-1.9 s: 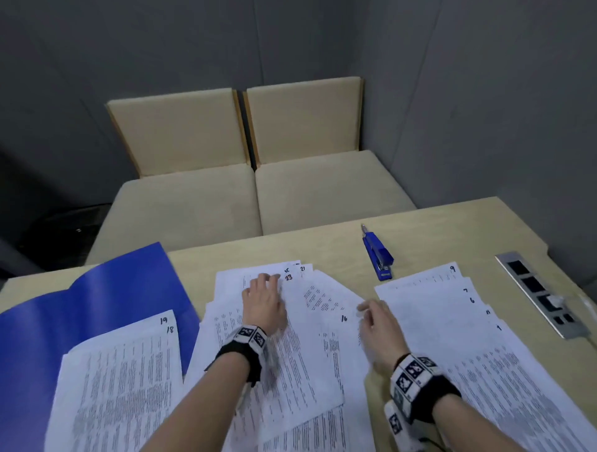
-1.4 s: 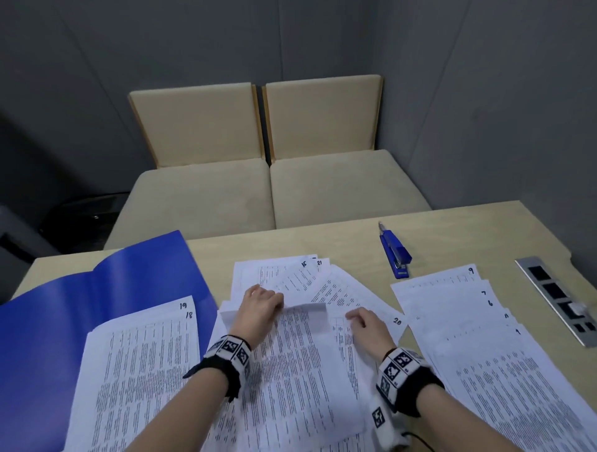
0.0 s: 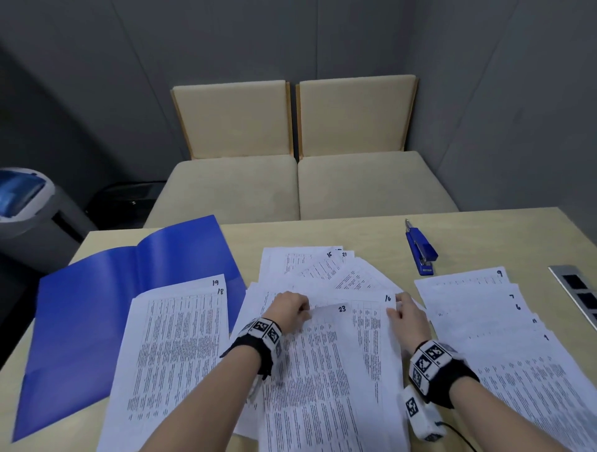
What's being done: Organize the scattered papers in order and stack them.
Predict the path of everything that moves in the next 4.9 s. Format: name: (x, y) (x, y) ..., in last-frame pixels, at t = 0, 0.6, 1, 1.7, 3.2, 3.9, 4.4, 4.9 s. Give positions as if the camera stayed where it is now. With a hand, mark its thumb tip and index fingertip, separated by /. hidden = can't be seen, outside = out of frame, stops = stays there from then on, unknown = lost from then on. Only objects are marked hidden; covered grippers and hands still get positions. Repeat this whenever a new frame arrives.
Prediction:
printed sheet numbered 16: (373, 349) (380, 346) (375, 319) (340, 237) (179, 383) (169, 392) (161, 401) (165, 384)
printed sheet numbered 17: hidden hidden hidden hidden (363, 335) (347, 288) (244, 267) (178, 306)
left hand: (310, 310)/(304, 312) (275, 326)/(279, 314) (212, 303)/(212, 283) (200, 264)/(207, 270) (153, 360)/(146, 361) (146, 362)/(146, 358) (133, 361)/(140, 357) (139, 361)/(138, 361)
right hand: (392, 309)/(394, 306) (397, 325)/(388, 319) (403, 305)/(396, 296) (408, 210)/(405, 203) (382, 339)/(395, 336) (396, 264)/(393, 263) (288, 245)/(287, 237) (234, 317)/(227, 318)

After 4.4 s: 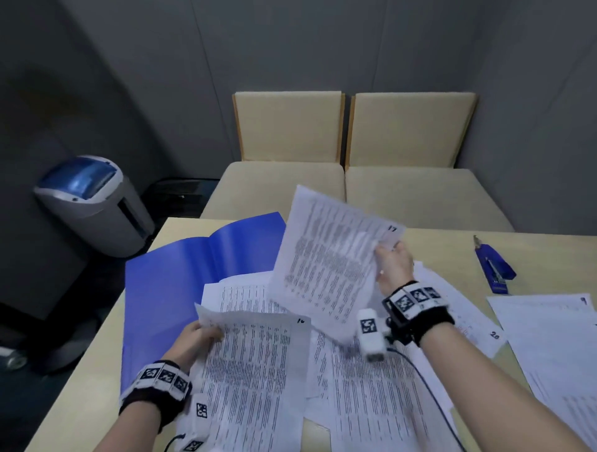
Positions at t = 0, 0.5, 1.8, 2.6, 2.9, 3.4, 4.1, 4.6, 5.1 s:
printed sheet numbered 16: (252, 377) (250, 361) (259, 289) stops
printed sheet numbered 17: (331, 263) (256, 290) (261, 281) stops
printed sheet numbered 15: (377, 268) (377, 268) (395, 259) (322, 268) (260, 372) (252, 348) stops
printed sheet numbered 20: (464, 317) (464, 317) (464, 317) (464, 317) (464, 317) (464, 317) (464, 317) (464, 317) (480, 291)
printed sheet numbered 23: (382, 401) (382, 401) (382, 401) (382, 401) (382, 401) (382, 401) (382, 401) (419, 391) (415, 383)
left hand: (219, 339)/(224, 336) (219, 340)/(218, 340) (386, 240)/(382, 246) (273, 224)/(266, 216) (229, 328)/(223, 324) (215, 331)/(200, 320) (343, 304)/(351, 285) (423, 305)/(414, 288) (434, 275)/(432, 277)
right hand: (375, 246)/(374, 239) (303, 311)/(300, 310) (400, 311)/(407, 290) (358, 255)/(357, 250) (291, 365)/(290, 360) (332, 327)/(337, 330) (452, 359)/(464, 336) (451, 367)/(451, 347) (456, 362)/(447, 349)

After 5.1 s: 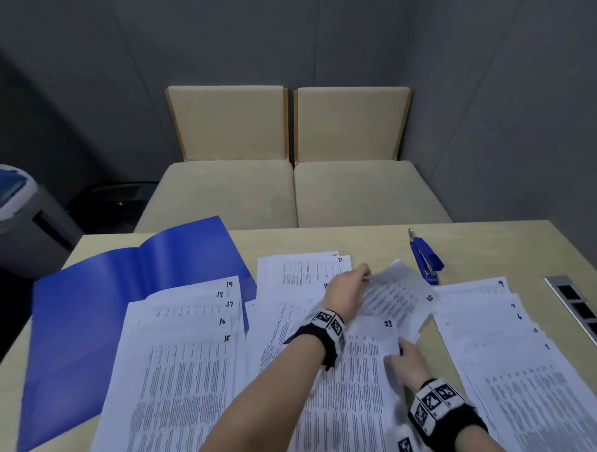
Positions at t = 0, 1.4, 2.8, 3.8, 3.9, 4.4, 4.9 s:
printed sheet numbered 20: (396, 298) (257, 228) (189, 260) stops
printed sheet numbered 21: (303, 270) (303, 270) (303, 270) (305, 259) (294, 250) (290, 280) (316, 383)
printed sheet numbered 23: (354, 387) (323, 354) (332, 375) (331, 377) (335, 378) (358, 362) (341, 310)
left hand: (365, 277)/(365, 279) (199, 289)/(200, 285) (285, 283)/(280, 262) (276, 253)/(271, 254) (264, 226)/(258, 223) (263, 208)/(267, 210) (301, 314)/(283, 314)
right hand: (392, 359)/(384, 347) (295, 238)/(300, 238) (373, 339)/(377, 325) (376, 333)/(382, 336) (380, 334)/(384, 337) (392, 327)/(389, 320) (387, 330)/(385, 328)

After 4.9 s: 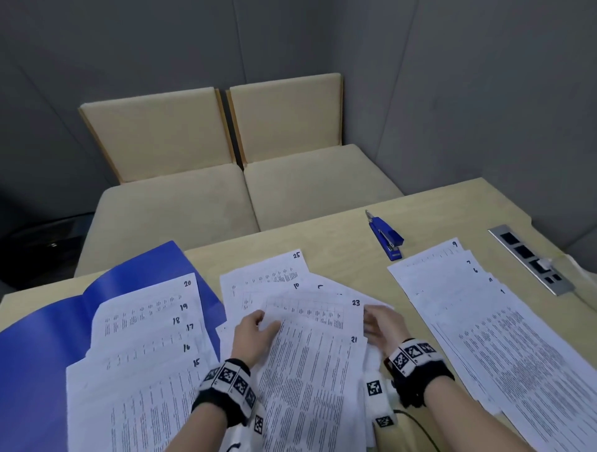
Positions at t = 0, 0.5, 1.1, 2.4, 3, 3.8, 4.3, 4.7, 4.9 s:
printed sheet numbered 21: (308, 387) (297, 383) (299, 383) (297, 382) (297, 384) (297, 392) (288, 378) (287, 378) (286, 374)
printed sheet numbered 22: (368, 298) (373, 311) (394, 222) (302, 307) (305, 315) (304, 325) (294, 318) (289, 311) (284, 309)
printed sheet numbered 23: (317, 308) (299, 298) (299, 298) (299, 298) (306, 303) (305, 312) (298, 309) (291, 305) (287, 305)
printed sheet numbered 25: (264, 275) (264, 275) (264, 275) (264, 275) (264, 275) (264, 275) (264, 275) (264, 275) (257, 243)
left hand: (279, 321)/(260, 326) (272, 318)/(261, 324) (262, 327)/(268, 323) (260, 327)/(264, 327) (261, 334)/(259, 317) (255, 347)/(260, 339) (250, 343)/(254, 336) (249, 340)/(253, 326) (248, 340)/(255, 327)
right hand: (365, 314)/(363, 313) (389, 295)/(390, 299) (475, 205)/(475, 213) (336, 298)/(341, 307) (354, 304)/(359, 307) (368, 288)/(370, 290) (338, 278)/(345, 272) (328, 258)/(323, 254) (311, 257)/(316, 258)

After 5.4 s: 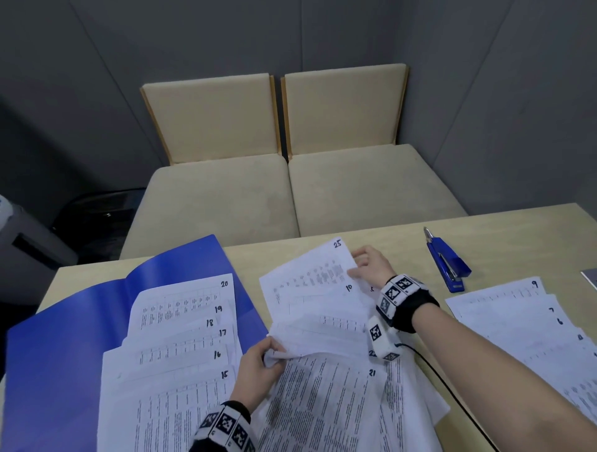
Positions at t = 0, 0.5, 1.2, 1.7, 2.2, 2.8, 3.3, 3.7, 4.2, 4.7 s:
printed sheet numbered 21: (317, 405) (324, 423) (321, 433) (327, 441) (327, 427) (308, 427) (305, 428) (298, 429) (297, 428) (305, 426)
printed sheet numbered 22: (322, 347) (336, 356) (339, 362) (342, 375) (328, 342) (316, 351) (309, 355) (303, 355) (300, 354) (307, 350)
printed sheet numbered 23: (322, 332) (339, 341) (334, 343) (340, 358) (329, 327) (317, 335) (310, 340) (304, 340) (301, 340) (308, 335)
printed sheet numbered 25: (308, 270) (403, 210) (377, 294) (423, 256) (337, 308) (320, 321) (312, 327) (306, 323) (303, 324) (306, 312)
printed sheet numbered 24: hidden hidden hidden (334, 333) hidden hidden hidden hidden hidden (381, 340)
left hand: (282, 362)/(281, 364) (292, 371)/(283, 369) (293, 376)/(284, 373) (287, 382)/(283, 380) (287, 369)/(281, 370) (277, 378)/(276, 378) (272, 387)/(268, 387) (261, 391)/(258, 389) (261, 387)/(259, 386) (269, 379)/(263, 383)
right hand: (350, 272)/(352, 261) (456, 221)/(465, 220) (423, 310)/(422, 298) (474, 286)/(476, 286) (376, 352)/(372, 340) (384, 353)/(379, 351) (373, 346)/(365, 345) (370, 357)/(363, 352) (363, 366)/(356, 364) (406, 334)/(413, 320)

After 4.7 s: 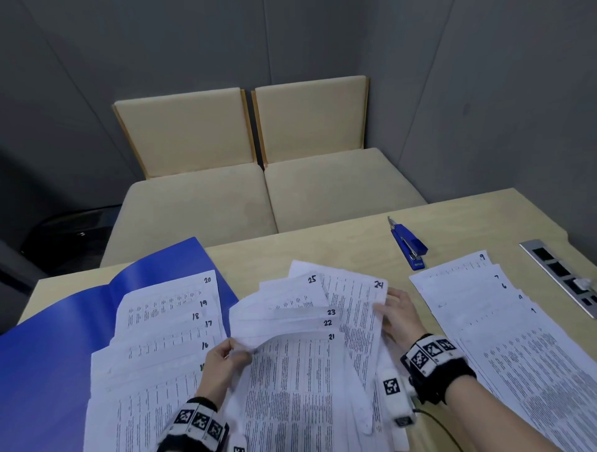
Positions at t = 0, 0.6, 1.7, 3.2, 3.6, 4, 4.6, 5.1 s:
printed sheet numbered 21: (289, 393) (292, 393) (303, 393) (293, 360) (302, 334) (288, 231) (230, 252) (195, 259)
printed sheet numbered 22: (287, 327) (299, 324) (303, 328) (277, 282) (294, 268) (315, 185) (244, 211) (176, 254)
printed sheet numbered 23: (287, 314) (298, 312) (302, 320) (278, 271) (294, 258) (320, 175) (248, 201) (180, 245)
printed sheet numbered 25: (285, 294) (294, 288) hidden (265, 263) (282, 253) (302, 161) (233, 191) (158, 248)
printed sheet numbered 24: (353, 312) (402, 268) (320, 293) (299, 257) (313, 243) (333, 169) (261, 195) (188, 235)
left hand: (254, 357)/(248, 359) (257, 353)/(245, 332) (262, 350)/(263, 342) (240, 331)/(236, 308) (185, 278)/(186, 256) (173, 278)/(181, 281) (155, 282)/(158, 286) (163, 278)/(170, 275)
right hand: (374, 305)/(379, 293) (451, 256)/(451, 246) (354, 312)/(345, 309) (325, 335)/(322, 312) (338, 314)/(329, 295) (311, 237)/(315, 218) (254, 262)/(258, 240) (215, 298)/(201, 282)

